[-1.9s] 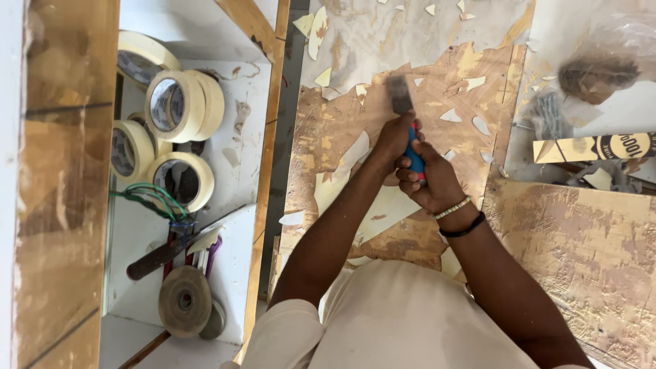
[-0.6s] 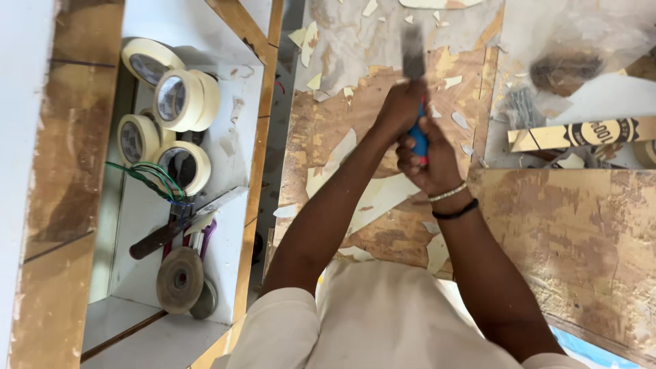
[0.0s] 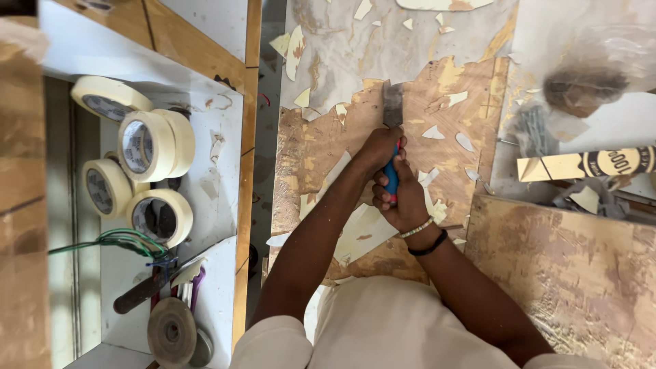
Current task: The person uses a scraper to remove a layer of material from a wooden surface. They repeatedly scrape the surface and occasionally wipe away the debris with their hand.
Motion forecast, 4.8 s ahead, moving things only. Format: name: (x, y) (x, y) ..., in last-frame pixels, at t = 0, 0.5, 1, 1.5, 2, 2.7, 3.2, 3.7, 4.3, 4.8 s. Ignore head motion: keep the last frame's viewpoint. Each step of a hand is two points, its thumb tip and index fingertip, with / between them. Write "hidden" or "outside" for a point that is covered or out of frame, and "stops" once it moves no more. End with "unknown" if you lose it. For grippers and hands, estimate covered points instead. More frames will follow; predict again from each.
scraper with blue and red handle: (394, 141) (403, 150) (398, 152) (395, 151) (393, 154) (389, 115) (375, 165) (389, 123) (411, 85) (350, 213)
left hand: (401, 129)/(401, 148) (413, 134)/(404, 143) (404, 134)/(409, 150) (403, 136)/(403, 156) (401, 134)/(404, 152) (393, 100)/(391, 116) (380, 141)/(386, 157) (394, 97)/(401, 117) (411, 58)/(405, 73) (355, 186)/(361, 199)
right hand: (397, 159)/(391, 165) (406, 168)/(389, 181) (400, 167)/(395, 168) (401, 174)/(390, 187) (395, 169)/(389, 171) (402, 150)/(386, 157) (386, 190)/(379, 190) (405, 141)/(396, 148) (425, 104)/(399, 127) (360, 235)/(352, 244)

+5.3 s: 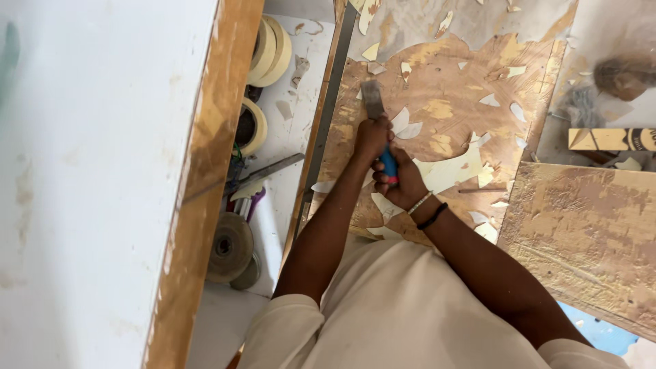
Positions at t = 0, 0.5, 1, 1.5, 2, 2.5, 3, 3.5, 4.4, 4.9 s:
scraper with blue and red handle: (382, 133) (383, 123) (382, 115) (383, 110) (382, 123) (387, 114) (386, 91) (358, 137) (361, 91) (361, 134)
left hand: (386, 113)/(392, 129) (385, 109)/(388, 121) (387, 95)/(390, 111) (388, 93)/(385, 107) (388, 100)/(390, 115) (394, 94)/(396, 110) (394, 76)/(388, 93) (361, 114)/(366, 127) (366, 70)/(365, 82) (367, 112)/(371, 124)
right hand: (392, 147)/(382, 155) (387, 138)/(382, 139) (386, 126)/(381, 137) (393, 121)/(386, 137) (386, 132)/(382, 136) (392, 126)/(385, 134) (397, 108)/(386, 121) (365, 145)/(362, 144) (369, 107)/(359, 117) (366, 139)/(362, 149)

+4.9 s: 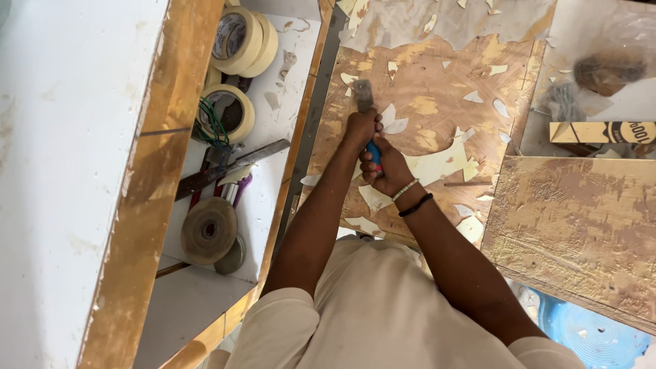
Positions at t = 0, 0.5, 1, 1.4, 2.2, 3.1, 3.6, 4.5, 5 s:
scraper with blue and red handle: (369, 128) (373, 117) (372, 116) (366, 132) (375, 109) (367, 114) (372, 106) (363, 104) (369, 67)
left hand: (376, 107)/(378, 119) (381, 94)/(383, 110) (381, 98)/(379, 116) (374, 106)/(377, 119) (387, 87)/(384, 98) (374, 89)/(376, 106) (383, 84)/(382, 106) (373, 77)/(372, 93) (386, 40)/(382, 63)
right hand: (376, 132)/(372, 142) (378, 125)/(373, 131) (379, 132)/(370, 147) (373, 140)/(367, 152) (381, 124)/(372, 140) (373, 122)/(366, 133) (381, 121)/(368, 130) (367, 113)/(362, 120) (378, 74)/(370, 89)

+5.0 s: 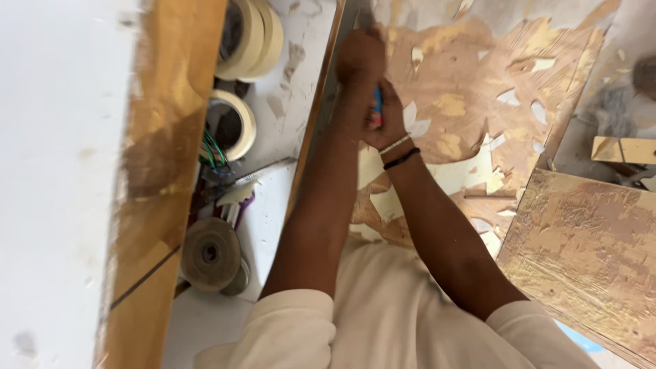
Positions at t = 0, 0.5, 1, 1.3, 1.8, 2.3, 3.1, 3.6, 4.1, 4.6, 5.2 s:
scraper with blue and red handle: (372, 70) (401, 114) (412, 84) (398, 85) (379, 92) (398, 90) (382, 88) (415, 90) (446, 53) (432, 45) (436, 67)
left hand: (390, 40)/(387, 65) (407, 86)/(407, 107) (418, 70)/(419, 93) (399, 59)/(405, 79) (367, 67)/(382, 81) (393, 74)/(402, 96) (366, 70)/(375, 82) (412, 99)/(417, 101) (443, 70)/(447, 81) (429, 50)/(433, 65) (388, 91)/(384, 85)
right hand: (381, 77)/(373, 94) (407, 124)/(397, 133) (417, 107)/(405, 118) (407, 91)/(395, 104) (389, 99)/(382, 115) (411, 113)/(400, 126) (390, 92)/(387, 116) (419, 131)/(415, 113) (444, 112)/(441, 91) (433, 78)/(439, 56) (443, 126)/(454, 106)

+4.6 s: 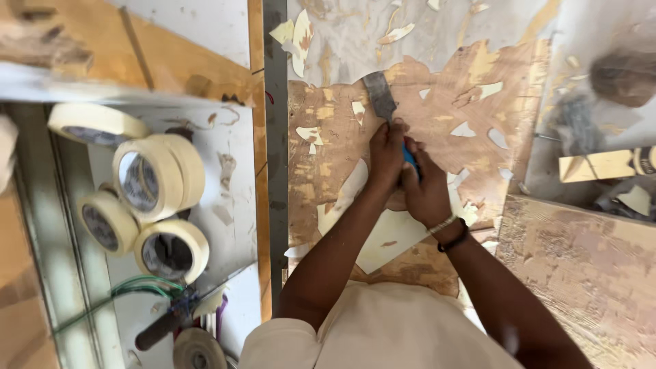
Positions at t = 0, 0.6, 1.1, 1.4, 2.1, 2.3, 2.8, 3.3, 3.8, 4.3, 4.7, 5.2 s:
scraper with blue and red handle: (397, 131) (401, 171) (401, 171) (378, 110) (397, 121) (496, 236) outside outside outside outside outside outside
long cream laminate piece: (396, 236) (396, 236) (396, 236) (396, 236) (396, 236) (396, 236) (470, 239) (404, 368) hidden hidden hidden hidden
small cream laminate piece: (492, 341) (492, 341) (492, 341) (492, 341) (492, 341) (492, 341) (492, 341) (492, 341) (492, 341) outside hidden hidden
left hand: (400, 118)/(408, 129) (367, 169)/(361, 162) (359, 164)/(359, 162) (359, 172)/(360, 168) (369, 175)/(369, 173) (371, 167)/(369, 167) (493, 275)/(468, 224) outside (434, 361)/(444, 355) outside outside outside
right hand: (407, 162)/(408, 135) (426, 213)/(435, 185) (439, 269)/(447, 241) (404, 125)/(414, 111) (420, 143)/(416, 153) (492, 266)/(489, 244) (577, 368)/(571, 351) outside outside/(457, 365) (444, 333)/(436, 298) (431, 294)/(424, 261) (382, 303)/(368, 274)

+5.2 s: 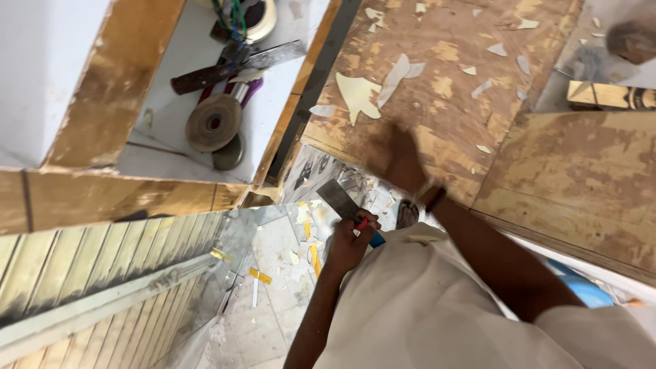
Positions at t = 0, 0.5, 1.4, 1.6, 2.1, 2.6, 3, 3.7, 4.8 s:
scraper with blue and red handle: (359, 220) (341, 220) (357, 218) (373, 215) (396, 215) (399, 213) (403, 214) (404, 210) (415, 195)
jagged cream laminate piece: (358, 95) (341, 166) hidden hidden hidden hidden hidden hidden hidden
left hand: (370, 224)/(373, 224) (354, 221)/(357, 221) (368, 221)/(371, 221) (386, 219)/(389, 219) (409, 219)/(410, 221) (410, 215)/(411, 217) (415, 216)/(417, 219) (416, 215)/(416, 214) (428, 201)/(428, 201)
right hand: (369, 163)/(376, 130) (374, 188)/(377, 163) (382, 196)/(381, 173) (405, 205)/(410, 172) (472, 199)/(497, 170) (480, 159)/(499, 138) (478, 149)/(482, 142) (506, 111)/(537, 100) (490, 157)/(514, 133)

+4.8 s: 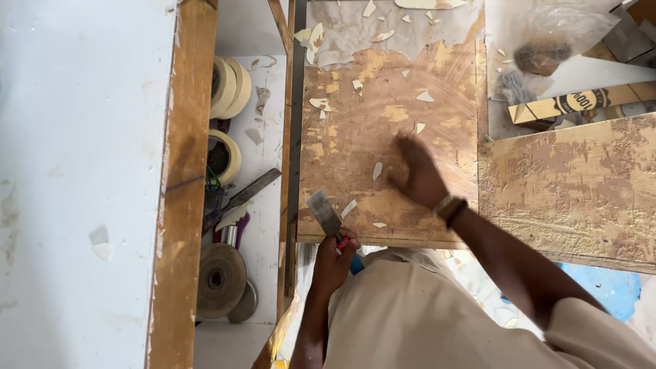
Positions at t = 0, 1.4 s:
scraper with blue and red handle: (340, 241) (360, 262)
left hand: (354, 241)/(354, 240) (370, 255)/(371, 252)
right hand: (388, 173)/(399, 141) (379, 118)/(379, 97)

